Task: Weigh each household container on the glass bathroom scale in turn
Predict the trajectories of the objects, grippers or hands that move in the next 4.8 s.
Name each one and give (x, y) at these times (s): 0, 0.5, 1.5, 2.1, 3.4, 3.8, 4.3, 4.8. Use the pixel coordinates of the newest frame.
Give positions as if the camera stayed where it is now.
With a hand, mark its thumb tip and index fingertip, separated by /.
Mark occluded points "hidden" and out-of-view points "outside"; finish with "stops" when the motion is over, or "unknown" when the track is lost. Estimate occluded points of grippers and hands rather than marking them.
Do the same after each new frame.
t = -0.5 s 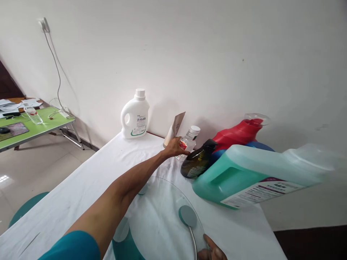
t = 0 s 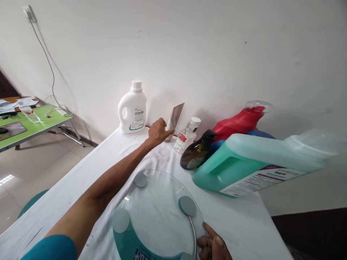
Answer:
beige squeeze tube: (173, 121) (167, 122) (163, 196) (167, 194) stops
left hand: (174, 132)/(168, 129) (168, 124)/(165, 124) (173, 216)/(168, 200) (119, 171)/(132, 168) (120, 174)/(134, 171) stops

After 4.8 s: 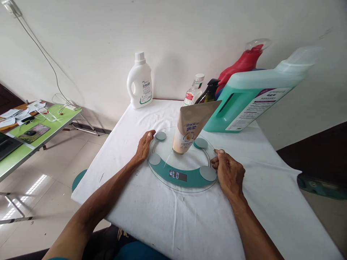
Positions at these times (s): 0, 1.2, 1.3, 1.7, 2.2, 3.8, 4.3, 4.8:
beige squeeze tube: (190, 127) (190, 127) (190, 127) (190, 127) (190, 127) (195, 92) (193, 87) (193, 87)
left hand: (149, 131)/(156, 133) (151, 131)/(155, 133) (151, 130)/(153, 133) (149, 129)/(144, 129) (146, 127)/(137, 125) (195, 101)/(191, 101) (193, 104)/(185, 100) (138, 78)/(130, 81)

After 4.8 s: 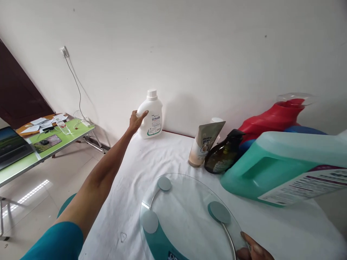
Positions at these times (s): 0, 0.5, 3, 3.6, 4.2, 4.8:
white detergent jug: (150, 116) (140, 118) (200, 194) stops
left hand: (148, 111)/(140, 112) (141, 113)/(136, 116) (146, 163)/(154, 172) (153, 172)/(162, 179) stops

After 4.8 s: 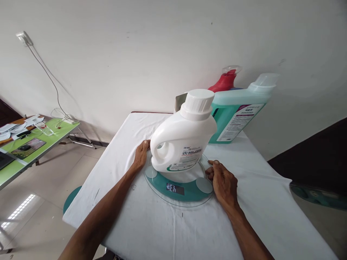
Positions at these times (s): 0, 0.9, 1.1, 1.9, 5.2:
white detergent jug: (182, 136) (182, 136) (182, 136) (182, 136) (135, 100)
left hand: (148, 141)/(155, 145) (148, 141)/(155, 145) (147, 141)/(155, 145) (148, 140)/(155, 145) (127, 92)/(126, 102)

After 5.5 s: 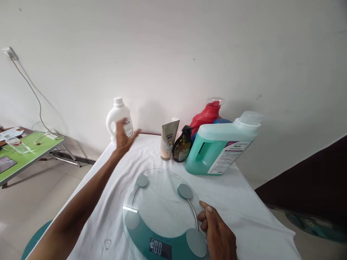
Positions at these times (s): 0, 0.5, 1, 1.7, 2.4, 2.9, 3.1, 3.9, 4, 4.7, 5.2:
beige squeeze tube: (168, 139) (168, 139) (154, 140) (162, 183) (166, 184) stops
left hand: (139, 130)/(127, 121) (171, 153)/(166, 146) (164, 155)/(158, 151) (165, 212)/(162, 196) (127, 176)/(132, 177) (128, 176)/(133, 179) stops
right hand: (208, 205)/(196, 204) (209, 206)/(196, 210) (208, 205)/(196, 212) (208, 207)/(193, 206) stops

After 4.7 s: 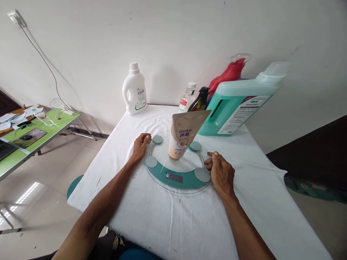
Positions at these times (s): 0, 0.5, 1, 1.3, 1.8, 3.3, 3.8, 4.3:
beige squeeze tube: (184, 134) (184, 134) (184, 134) (184, 134) (184, 134) (152, 89) stops
left hand: (149, 135)/(151, 136) (150, 134)/(151, 137) (150, 134)/(151, 136) (150, 135)/(151, 136) (152, 135)/(149, 127) (156, 99)/(151, 96) (173, 93)/(162, 82) (196, 92)/(190, 93)

